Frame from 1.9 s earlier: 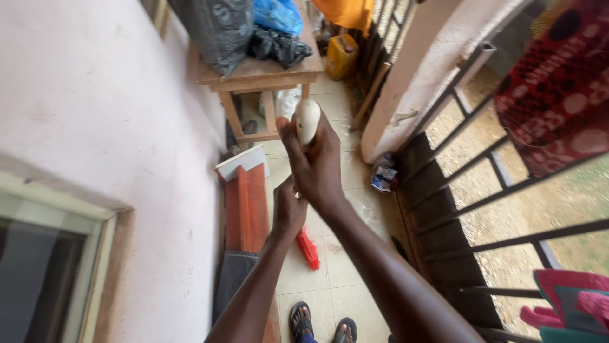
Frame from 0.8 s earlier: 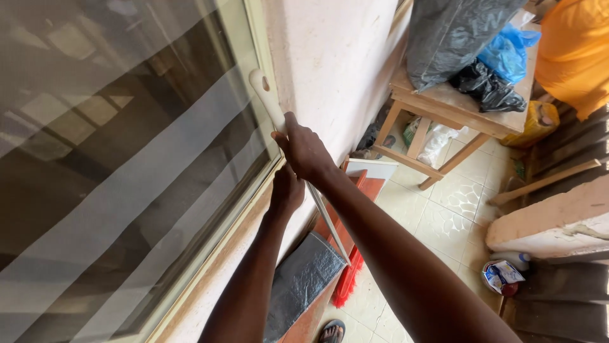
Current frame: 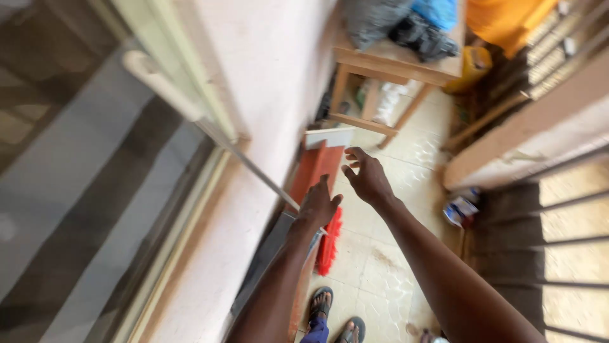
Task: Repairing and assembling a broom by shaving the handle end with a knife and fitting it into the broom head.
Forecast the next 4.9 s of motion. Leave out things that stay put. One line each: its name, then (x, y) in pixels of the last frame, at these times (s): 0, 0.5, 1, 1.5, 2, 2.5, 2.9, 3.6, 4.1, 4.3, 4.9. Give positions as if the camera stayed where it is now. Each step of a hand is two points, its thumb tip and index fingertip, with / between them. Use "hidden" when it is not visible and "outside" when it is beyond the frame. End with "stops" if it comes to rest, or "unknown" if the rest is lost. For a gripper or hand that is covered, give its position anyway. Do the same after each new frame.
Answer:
metal tin can with white top: hidden outside outside outside outside (423, 336) (425, 316) (418, 262) (407, 239) (413, 232) (449, 231)
left hand: (341, 196)/(324, 173) (484, 284)/(480, 240) (534, 327)/(541, 284) (451, 309)/(460, 281) (426, 318)/(441, 301) (420, 319)/(433, 304) (413, 304)/(426, 287) (402, 258)/(417, 241) (385, 235)/(402, 220) (391, 231)/(408, 214) (432, 226)/(445, 211)
right hand: (345, 169)/(348, 152) (516, 275)/(533, 264) (554, 339)/(577, 338) (467, 316)/(485, 316) (435, 322)/(453, 329) (419, 329)/(442, 334) (420, 314)/(445, 312) (414, 271)/(439, 254) (401, 247)/(424, 231) (408, 239)/(429, 223) (446, 233)/(467, 224)

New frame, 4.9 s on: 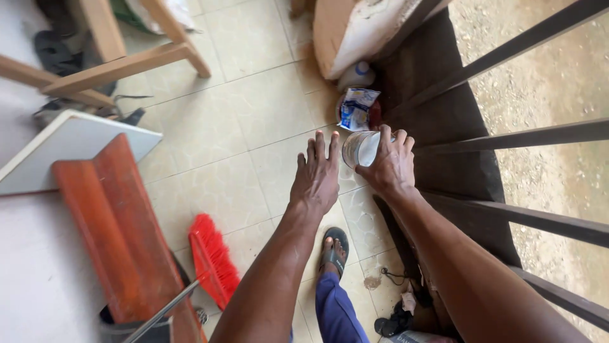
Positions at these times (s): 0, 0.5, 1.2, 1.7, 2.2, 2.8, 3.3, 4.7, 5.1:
metal tin can with white top: (362, 151) (383, 139) (383, 131) (373, 137) stops
machete with dark blade: (397, 233) (397, 233) (397, 233) (397, 233) (397, 233) (397, 233) (393, 227) (405, 243) (391, 267)
left hand: (326, 176)/(332, 131) (352, 151)/(363, 114) (360, 154)/(372, 120) (363, 158)/(382, 127) (366, 206)/(387, 172) (383, 287)/(398, 251) (380, 280)/(398, 256) (390, 297)/(401, 262) (368, 320)/(380, 278)
right hand: (358, 170)/(383, 127) (376, 150)/(401, 123) (372, 141)/(399, 115) (384, 153)/(402, 131) (404, 206)/(416, 188) (407, 278)/(422, 268) (405, 287)/(413, 282) (415, 298)/(431, 288) (409, 327)/(429, 314)

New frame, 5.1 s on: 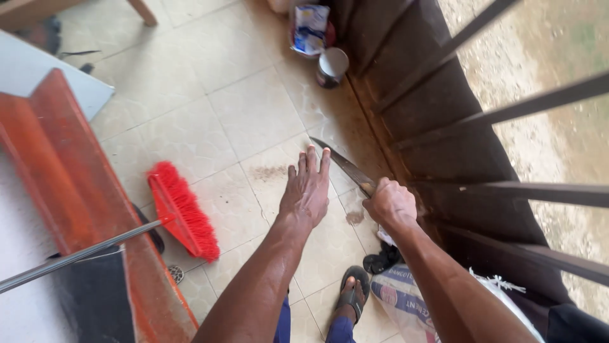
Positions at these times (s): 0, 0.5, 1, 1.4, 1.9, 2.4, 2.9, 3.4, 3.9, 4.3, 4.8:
machete with dark blade: (350, 170) (297, 152) (301, 123) (276, 58) outside outside outside outside outside outside outside
left hand: (318, 192)/(323, 148) (246, 208)/(258, 152) (202, 149)/(199, 83) (195, 36)/outside outside outside outside outside outside outside outside
right hand: (363, 203)/(381, 192) (314, 191)/(328, 178) (324, 119)/(328, 124) (292, 39)/(289, 24) outside outside outside outside outside outside outside

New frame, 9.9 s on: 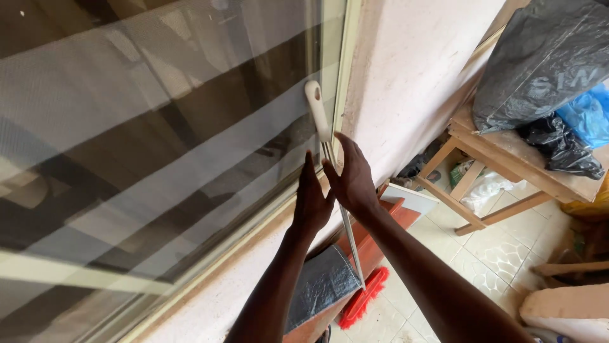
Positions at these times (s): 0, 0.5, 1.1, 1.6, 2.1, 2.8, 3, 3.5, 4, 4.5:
broom with red head and metal handle: (363, 296) (359, 321) outside outside outside outside outside outside outside outside
left hand: (334, 189)/(308, 151) (420, 237)/(414, 215) outside outside outside outside outside outside outside outside
right hand: (324, 161)/(338, 133) (399, 179)/(405, 196) outside outside outside outside outside unknown

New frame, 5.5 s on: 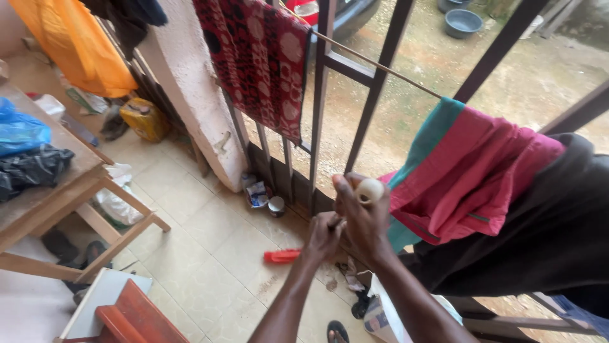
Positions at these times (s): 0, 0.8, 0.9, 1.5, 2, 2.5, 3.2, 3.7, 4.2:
broom with red head and metal handle: (285, 256) (295, 234) (292, 246) (308, 256) (302, 275) (273, 268) (172, 285) (165, 235) (136, 313)
left hand: (340, 215)/(342, 224) (345, 215)/(343, 220) (344, 218)/(346, 219) (332, 208)/(330, 210) (322, 216)/(321, 229) (289, 223)/(283, 212) (240, 240)/(228, 224) (206, 231)/(197, 231) (208, 246)/(210, 251)
right hand: (338, 176)/(337, 199) (332, 183)/(338, 209) (335, 184)/(340, 211) (310, 163)/(320, 189) (287, 178)/(300, 203) (229, 210)/(252, 230) (160, 253)/(193, 261) (116, 214)/(135, 211) (129, 259)/(149, 265)

